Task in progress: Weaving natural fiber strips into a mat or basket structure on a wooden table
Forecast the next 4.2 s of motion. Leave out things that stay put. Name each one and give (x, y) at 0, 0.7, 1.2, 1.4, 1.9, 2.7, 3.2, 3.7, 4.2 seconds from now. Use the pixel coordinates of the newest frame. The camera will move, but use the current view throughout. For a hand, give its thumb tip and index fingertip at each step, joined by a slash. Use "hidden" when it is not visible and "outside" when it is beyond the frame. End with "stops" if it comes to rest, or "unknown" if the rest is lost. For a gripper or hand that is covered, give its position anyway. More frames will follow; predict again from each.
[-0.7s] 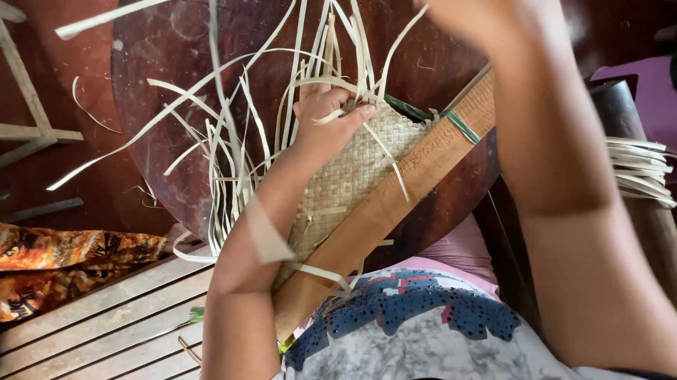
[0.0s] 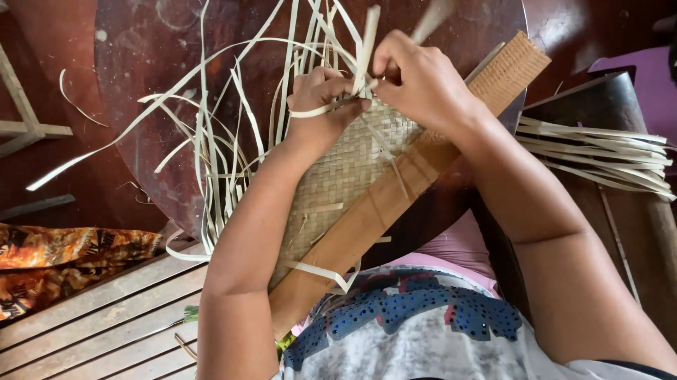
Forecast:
long pale fiber strip: (428, 23) (366, 162) (316, 273) (338, 255) stops
left hand: (370, 105)/(361, 99) (362, 96)/(356, 109) (358, 96)/(354, 102) (348, 96)/(351, 103) (349, 102)/(350, 106) (352, 111)/(351, 99) (353, 105)/(351, 103) stops
right hand: (378, 86)/(381, 72) (377, 104)/(378, 105) (472, 255)/(418, 236) (457, 230)/(427, 217) (380, 91)/(370, 94) (363, 100)/(367, 102) (377, 100)/(368, 100) (356, 95)/(366, 95) (370, 94)/(371, 95)

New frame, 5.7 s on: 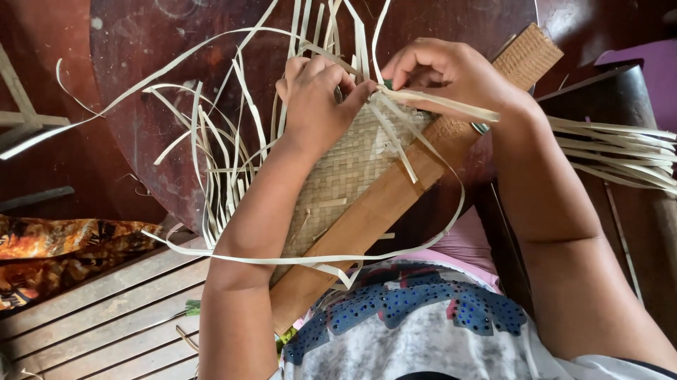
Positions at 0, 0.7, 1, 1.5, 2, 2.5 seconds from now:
left hand: (375, 88)/(353, 98) (375, 94)/(365, 95) (346, 102)/(356, 101) (378, 103)/(355, 80) (379, 102)/(363, 96) (375, 91)/(372, 94)
right hand: (395, 103)/(396, 89) (394, 80)/(391, 69) (393, 79)/(389, 71) (394, 93)/(387, 85) (391, 97)/(393, 87) (382, 92)/(393, 83)

